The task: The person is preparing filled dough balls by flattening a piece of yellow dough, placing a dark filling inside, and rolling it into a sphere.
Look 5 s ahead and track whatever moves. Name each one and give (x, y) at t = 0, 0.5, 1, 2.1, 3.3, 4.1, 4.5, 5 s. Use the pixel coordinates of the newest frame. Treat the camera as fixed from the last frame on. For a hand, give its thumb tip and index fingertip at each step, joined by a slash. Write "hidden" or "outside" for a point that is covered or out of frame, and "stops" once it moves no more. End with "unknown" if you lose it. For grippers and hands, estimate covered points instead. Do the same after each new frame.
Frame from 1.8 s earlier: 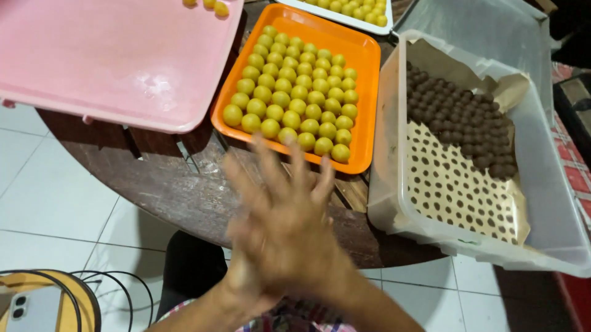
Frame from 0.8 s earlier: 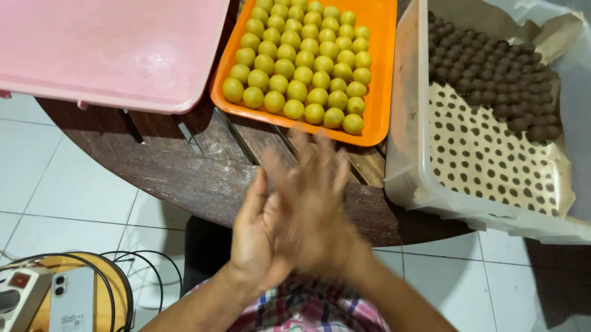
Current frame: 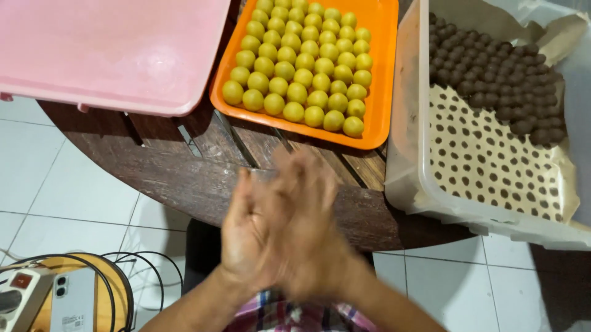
yellow dough ball: hidden hidden hidden (276, 224) (320, 223) (308, 219) (300, 214) (291, 207)
left hand: (244, 174)/(294, 184) (217, 207)/(252, 174) (240, 190)/(287, 163) (254, 177)/(298, 165) (287, 179)/(333, 167) (268, 179)/(315, 170) (238, 171)/(281, 167) (249, 172)/(308, 166)
right hand: (250, 267)/(251, 181) (261, 222)/(246, 136) (213, 287)/(194, 198) (267, 202)/(245, 120) (308, 200)/(306, 120) (296, 174)/(286, 109) (250, 214)/(260, 127) (305, 210)/(305, 153)

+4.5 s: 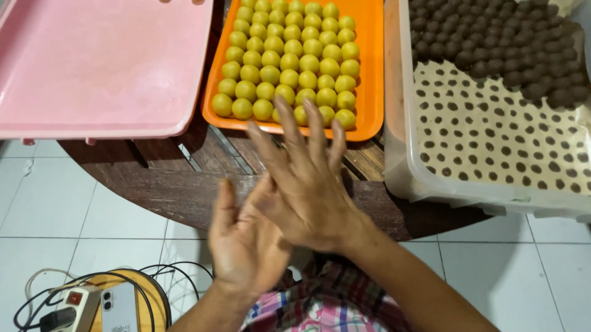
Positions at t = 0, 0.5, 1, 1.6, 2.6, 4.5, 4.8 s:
yellow dough ball: (293, 215) (284, 209) (271, 220) hidden (263, 233) hidden hidden
left hand: (226, 181)/(264, 172) (240, 180)/(297, 167) (239, 181)/(292, 168) (190, 196)/(237, 157) (229, 186)/(277, 179) (169, 178)/(227, 139) (206, 183)/(253, 160)
right hand: (239, 221)/(240, 137) (291, 211)/(284, 156) (263, 220)/(272, 154) (218, 246)/(224, 164) (251, 199)/(243, 127) (208, 202)/(202, 147) (208, 205)/(203, 140)

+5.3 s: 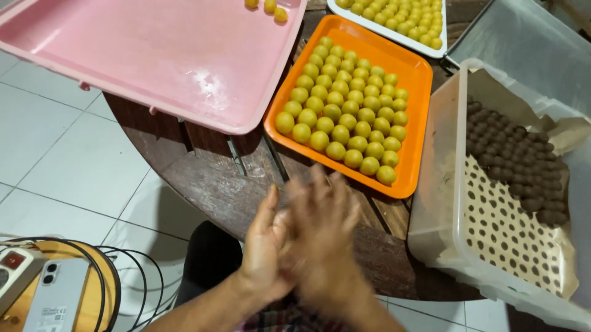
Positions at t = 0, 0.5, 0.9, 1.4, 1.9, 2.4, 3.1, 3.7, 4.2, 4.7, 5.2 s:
yellow dough ball: hidden hidden (326, 219) (327, 215) (329, 211) (382, 130) (400, 82) (406, 82) stops
yellow dough piece: (281, 15) (281, 15) (281, 15) (281, 15) (281, 15) (281, 15) (281, 15) (281, 15) (290, 15) (303, 16) (371, 107)
left hand: (277, 191)/(321, 191) (280, 203)/(325, 193) (290, 185)/(350, 177) (279, 185)/(319, 169) (304, 182)/(353, 182) (400, 129)/(391, 118) (417, 86)/(404, 81) (406, 37)/(398, 21) (290, 14)/(283, 13) (300, 13)/(302, 8) (378, 113)/(377, 99)
right hand: (280, 238)/(297, 175) (290, 199)/(296, 159) (319, 193)/(334, 140) (335, 193)/(337, 137) (328, 187)/(345, 132) (530, 204)/(541, 176) (473, 209)/(488, 182) (438, 228)/(461, 198) (447, 221)/(469, 197) (440, 220)/(459, 196) (483, 206)/(489, 186)

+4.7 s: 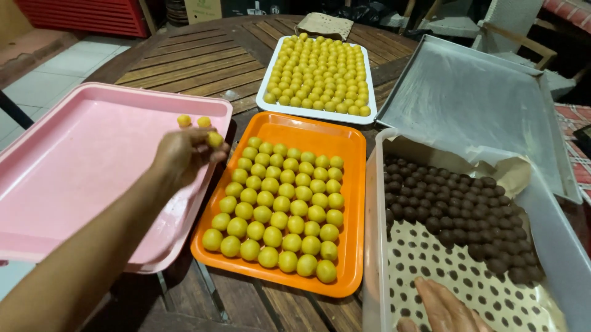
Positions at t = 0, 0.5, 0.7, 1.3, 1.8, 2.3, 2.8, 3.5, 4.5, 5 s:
yellow dough piece: (214, 139) (277, 221) (299, 240) (338, 238) (340, 239) (339, 255) (337, 252) (338, 265) (346, 275) (338, 263)
left hand: (210, 138)/(213, 132) (285, 226)/(287, 207) (307, 242)/(309, 228) (345, 249)/(342, 217) (350, 246)/(344, 218) (340, 239)/(333, 236) (338, 251)/(341, 234) (347, 262)/(346, 250) (332, 245)/(349, 253) (347, 267)/(344, 249)
right hand: (400, 312)/(417, 275) (404, 320)/(415, 285) (404, 326)/(417, 285) (401, 331)/(410, 288) (400, 329)/(409, 285) (401, 329)/(408, 284) (401, 328)/(409, 284) outside/(395, 290) (323, 312)/(327, 258) (438, 264)/(433, 228)

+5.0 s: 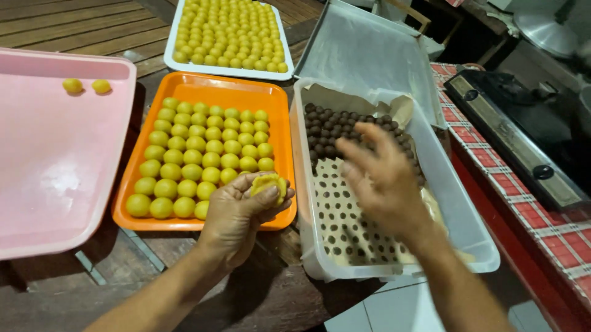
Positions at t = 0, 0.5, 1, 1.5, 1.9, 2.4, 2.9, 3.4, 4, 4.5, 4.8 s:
yellow dough piece: (269, 189) (269, 192) (275, 199) (267, 191) (267, 192) (265, 184) (265, 184) (256, 169) (252, 170) stops
dark filling ball: hidden hidden hidden hidden (330, 147) (261, 170) (257, 176) (256, 169) (250, 169) (248, 171) (245, 171)
left hand: (276, 190)/(274, 179) (281, 195)/(271, 182) (279, 193)/(279, 182) (281, 197)/(274, 176) (272, 186)/(273, 176) (264, 177)/(268, 169) (260, 171)/(271, 168) (251, 159)/(260, 154) (247, 163)/(254, 156) (241, 159)/(252, 160) (240, 158)/(257, 160)
right hand: (346, 166)/(340, 141) (372, 168)/(361, 158) (353, 176)/(359, 168) (361, 183)/(360, 173) (315, 156)/(310, 143) (262, 178)/(259, 161) (258, 184)/(256, 171) (270, 170)/(264, 135) (260, 187)/(251, 148) (266, 184)/(251, 144) (262, 191)/(246, 150)

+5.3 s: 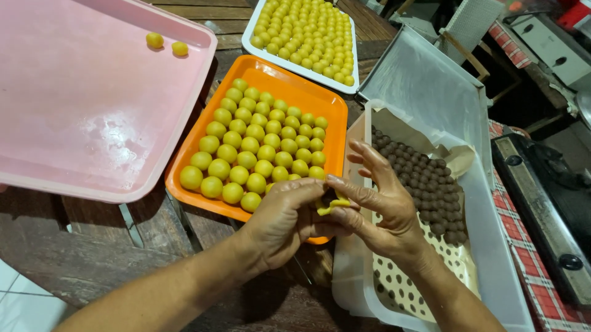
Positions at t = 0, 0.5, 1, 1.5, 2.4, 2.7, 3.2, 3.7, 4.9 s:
yellow dough piece: (333, 203) (328, 210) (343, 189) (339, 188) (346, 189) (341, 186) (342, 187) (344, 197) (345, 201)
dark filling ball: (330, 196) (336, 190) (343, 185) (339, 187) (338, 186) (333, 182) (333, 186) (340, 191) (347, 195)
left hand: (329, 184)/(342, 189) (333, 190)/(341, 193) (348, 217)/(360, 170) (340, 203)/(347, 164) (338, 200)/(343, 166) (343, 208)/(344, 163) (343, 206)/(340, 172) (343, 210)/(346, 178) (337, 208)/(343, 182)
right hand: (337, 211)/(333, 180) (337, 201)/(326, 178) (357, 193)/(347, 166) (353, 202)/(346, 170) (352, 202)/(360, 165) (359, 198)/(372, 153) (354, 201)/(351, 167) (357, 204)/(355, 176) (367, 201)/(353, 175)

